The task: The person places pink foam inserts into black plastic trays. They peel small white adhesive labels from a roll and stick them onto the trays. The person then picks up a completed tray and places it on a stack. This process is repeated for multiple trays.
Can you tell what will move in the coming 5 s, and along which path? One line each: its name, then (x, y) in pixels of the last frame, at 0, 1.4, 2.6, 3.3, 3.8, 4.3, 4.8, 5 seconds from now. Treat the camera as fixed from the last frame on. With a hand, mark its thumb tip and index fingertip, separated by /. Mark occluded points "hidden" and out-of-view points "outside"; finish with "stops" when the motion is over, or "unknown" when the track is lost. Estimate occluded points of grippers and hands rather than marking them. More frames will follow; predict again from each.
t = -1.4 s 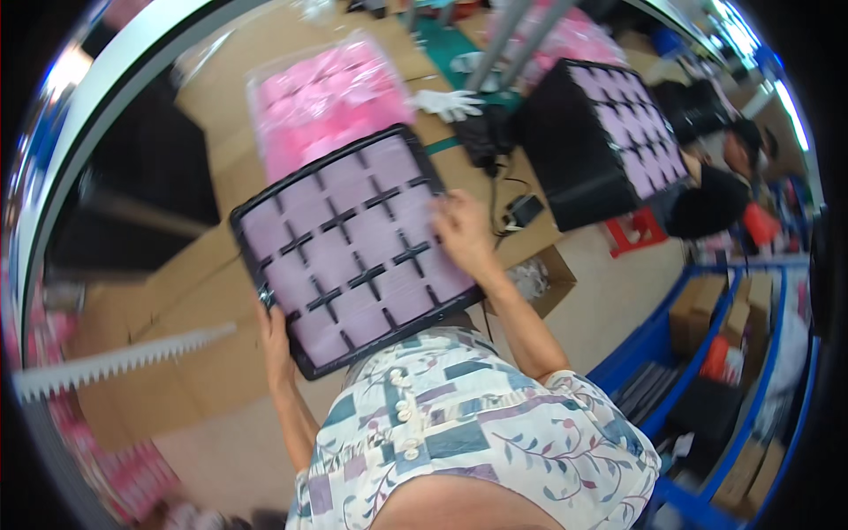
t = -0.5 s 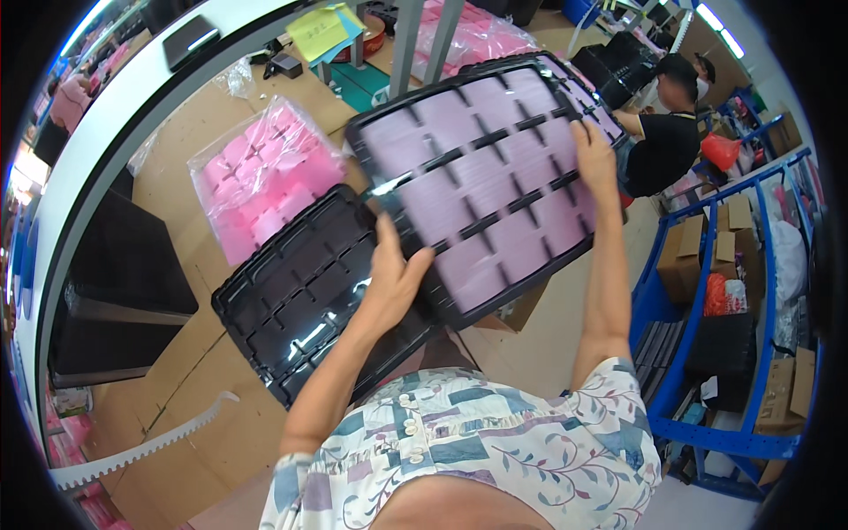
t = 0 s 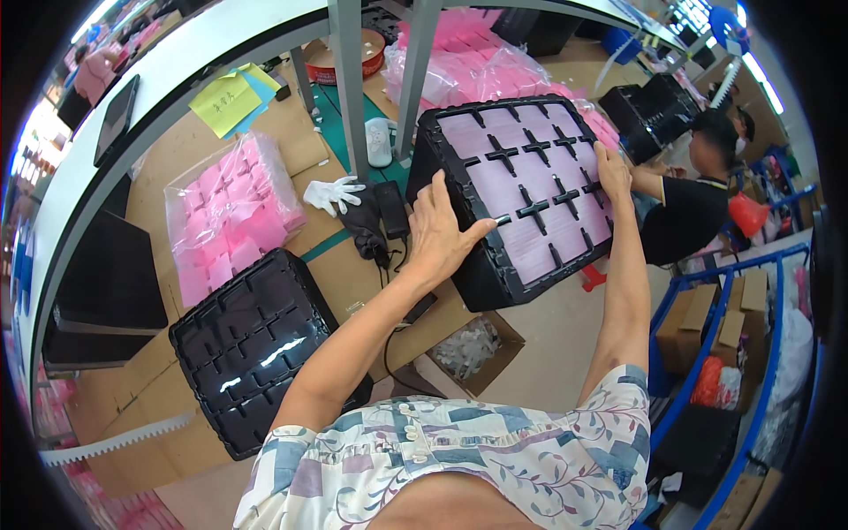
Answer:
long white adhesive label strip: (119, 440) (119, 440) (146, 436) (145, 428) (151, 447) (152, 437) (147, 437) (144, 437)
small white adhesive label: hidden hidden hidden (226, 419) (221, 418) (207, 332) stops
left hand: (486, 220)/(447, 177) (225, 413)/(220, 411) (194, 421)/(192, 412) (214, 415)/(213, 409) (219, 408)/(221, 411) stops
right hand: (597, 143)/(604, 148) (265, 375)/(263, 370) (215, 421)/(220, 419) (228, 417)/(229, 406) (226, 414)/(226, 413) (203, 329)/(206, 323) (203, 324)/(206, 317) (204, 321)/(206, 316)

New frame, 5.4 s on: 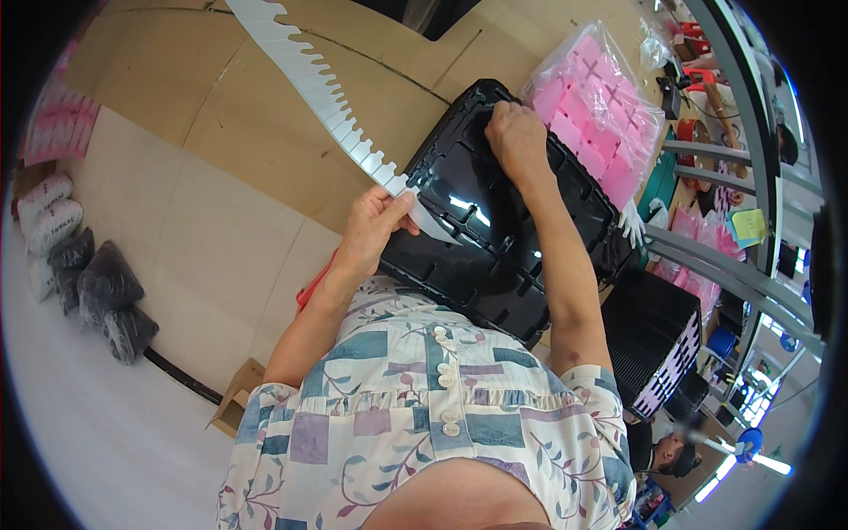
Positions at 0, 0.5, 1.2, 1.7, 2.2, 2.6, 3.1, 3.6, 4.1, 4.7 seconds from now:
long white adhesive label strip: (321, 95) (369, 108) (327, 156) (326, 181) (331, 187) (358, 178) (363, 176) (361, 183) (353, 188) (396, 191)
small white adhesive label: (487, 156) (481, 208) hidden hidden hidden hidden hidden hidden hidden hidden
small white adhesive label: hidden hidden (433, 213) (419, 240) (405, 240) (407, 238) (429, 237) (453, 237) (479, 237) hidden
left hand: (410, 194)/(417, 198) (435, 202)/(435, 201) (427, 207)/(438, 218) (395, 203)/(403, 211) (366, 229)/(373, 229) (388, 233)/(394, 232) (389, 228)/(394, 232) (387, 229)/(391, 230) (393, 231)/(397, 230) (464, 247)/(467, 244)
right hand: (494, 116)/(501, 120) (486, 193)/(483, 189) (446, 216)/(449, 210) (433, 238)/(440, 236) (416, 236)/(421, 236) (417, 234)/(425, 232) (412, 245)/(417, 244) (414, 228)/(422, 225) (480, 233)/(482, 237) (480, 247)/(482, 242)

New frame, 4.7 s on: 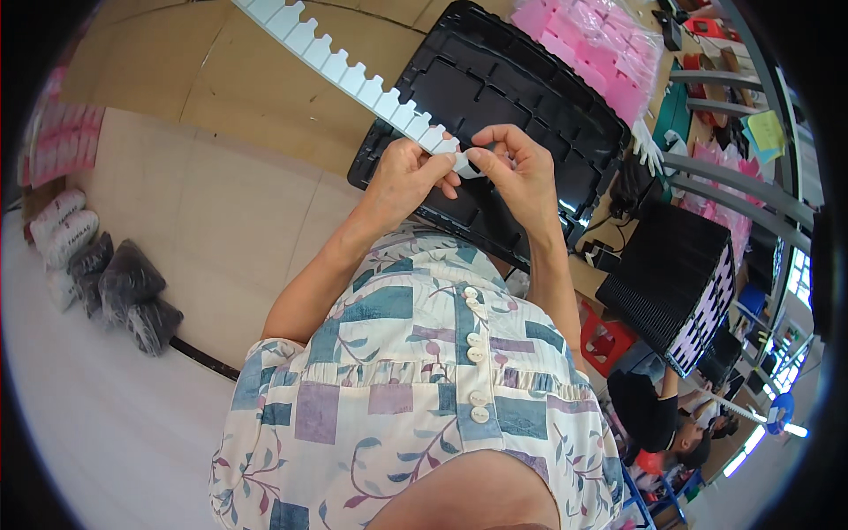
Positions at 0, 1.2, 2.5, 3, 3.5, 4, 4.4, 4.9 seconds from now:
long white adhesive label strip: (347, 76) (562, 83) (552, 62) (534, 42) (580, 82) (627, 186) (614, 179) (594, 167)
small white adhesive label: (458, 159) (594, 135) hidden hidden hidden hidden hidden hidden
small white adhesive label: hidden hidden hidden (523, 154) (536, 172) (548, 246) (539, 237) hidden
left hand: (454, 157)/(459, 156) (496, 177)/(492, 179) (523, 155)/(520, 151) (524, 151)/(522, 161) (530, 156)/(538, 174) (485, 181)/(477, 197) (492, 177)/(486, 187) (484, 175)/(483, 184)
right hand: (471, 155)/(475, 152) (601, 133)/(605, 134) (575, 182)/(575, 176) (536, 164)/(540, 161) (539, 186)/(552, 190) (558, 243)/(561, 241) (549, 236)/(553, 234) (532, 248)/(540, 246)

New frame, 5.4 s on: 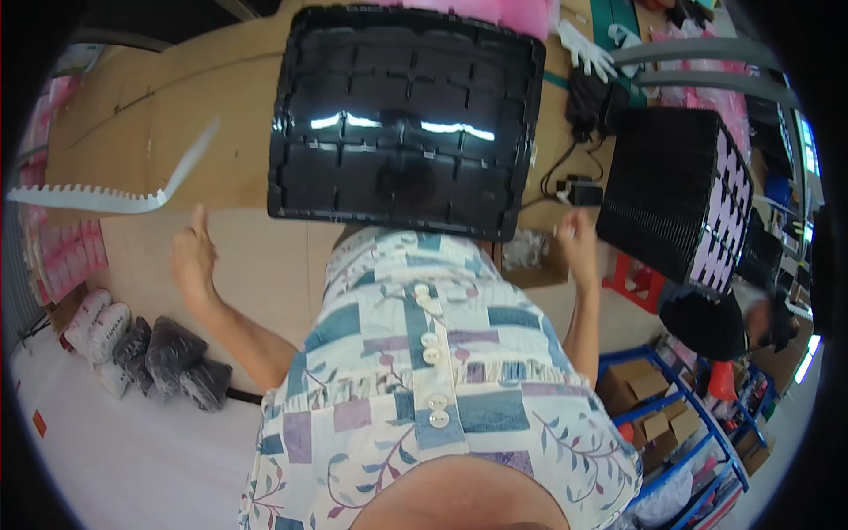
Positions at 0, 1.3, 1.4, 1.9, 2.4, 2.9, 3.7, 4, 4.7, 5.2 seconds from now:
pink slotted foam sheet: (484, 11) outside outside outside outside outside outside outside outside (463, 21)
left hand: (206, 196)/(207, 212) (437, 5)/outside (437, 3)/outside outside/(517, 24) outside outside/(512, 14) outside outside (423, 7)/(445, 2) (362, 43)/(357, 35)
right hand: (561, 225)/(564, 228) (530, 29)/(542, 40) (529, 28)/(541, 39) outside outside outside outside outside (563, 58)/(560, 57) (555, 97)/(548, 98)

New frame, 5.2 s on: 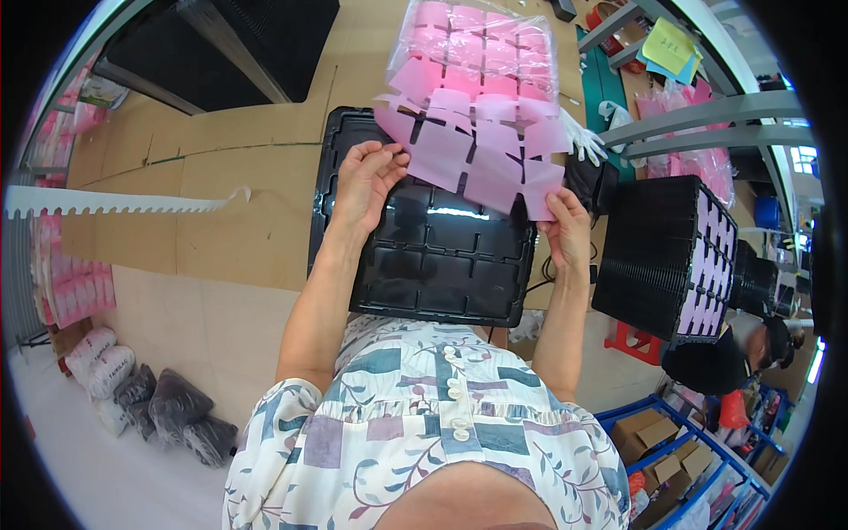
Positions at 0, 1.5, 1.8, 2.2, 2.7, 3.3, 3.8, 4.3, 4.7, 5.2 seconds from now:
pink slotted foam sheet: (474, 127) (447, 168) (442, 170) (436, 191) (436, 213) stops
left hand: (390, 149)/(384, 139) (370, 191)/(375, 183) (359, 198)/(362, 191) (342, 239)/(335, 227) (342, 265)/(327, 237) (344, 269)/(330, 239) (341, 269)/(329, 240) (344, 267)/(332, 241) (349, 271)/(347, 255) (375, 238)/(368, 211)
right hand: (553, 191)/(547, 193) (542, 222)/(538, 225) (540, 228)/(534, 230) (520, 264)/(525, 264) (514, 285)/(526, 284) (515, 287)/(523, 286) (514, 286)/(519, 288) (515, 286)/(520, 285) (517, 292)/(522, 282) (514, 272)/(522, 252)

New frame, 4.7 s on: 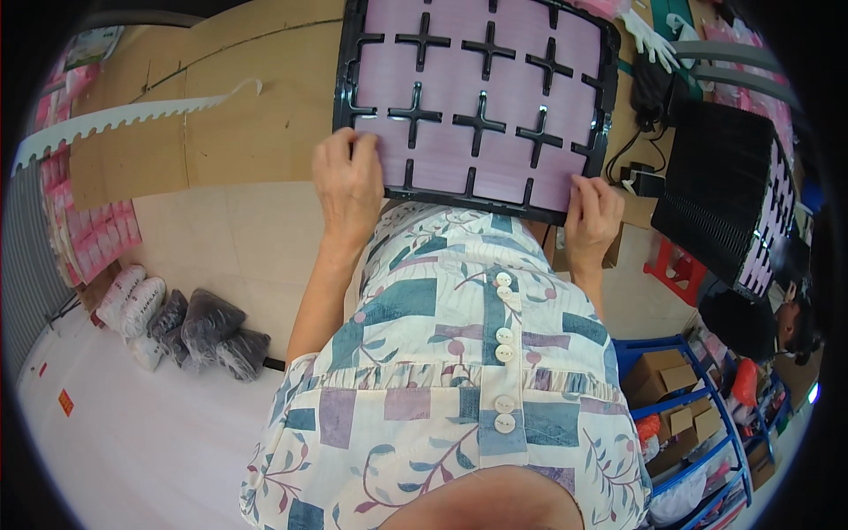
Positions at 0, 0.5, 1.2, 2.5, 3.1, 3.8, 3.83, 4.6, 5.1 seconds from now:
black plastic tray: (478, 93) (478, 93) (483, 93) (722, 200) (716, 173) (769, 224) stops
long white adhesive label strip: (130, 114) (130, 114) (130, 114) (130, 114) (130, 114) (130, 114) (130, 114) (120, 56) (114, 123)
pink slotted foam sheet: (480, 89) (480, 89) (485, 89) (727, 201) (722, 176) (771, 224) stops
left hand: (375, 154)/(371, 135) (405, 113)/(395, 81) (416, 43)/(394, 6) (695, 156)/(680, 94) (702, 185)/(712, 120) (242, 66)/(231, 62) (212, 90)/(200, 87) (282, 31)/(307, 32) (337, 90)/(345, 65)
right hand: (575, 190)/(581, 179) (575, 165)/(585, 142) (570, 73)/(593, 47) (772, 265)/(765, 267) (772, 224)/(766, 224) (758, 272)/(753, 247) (743, 239)/(734, 218) (362, 61)/(365, 32) (361, 80)/(351, 100)

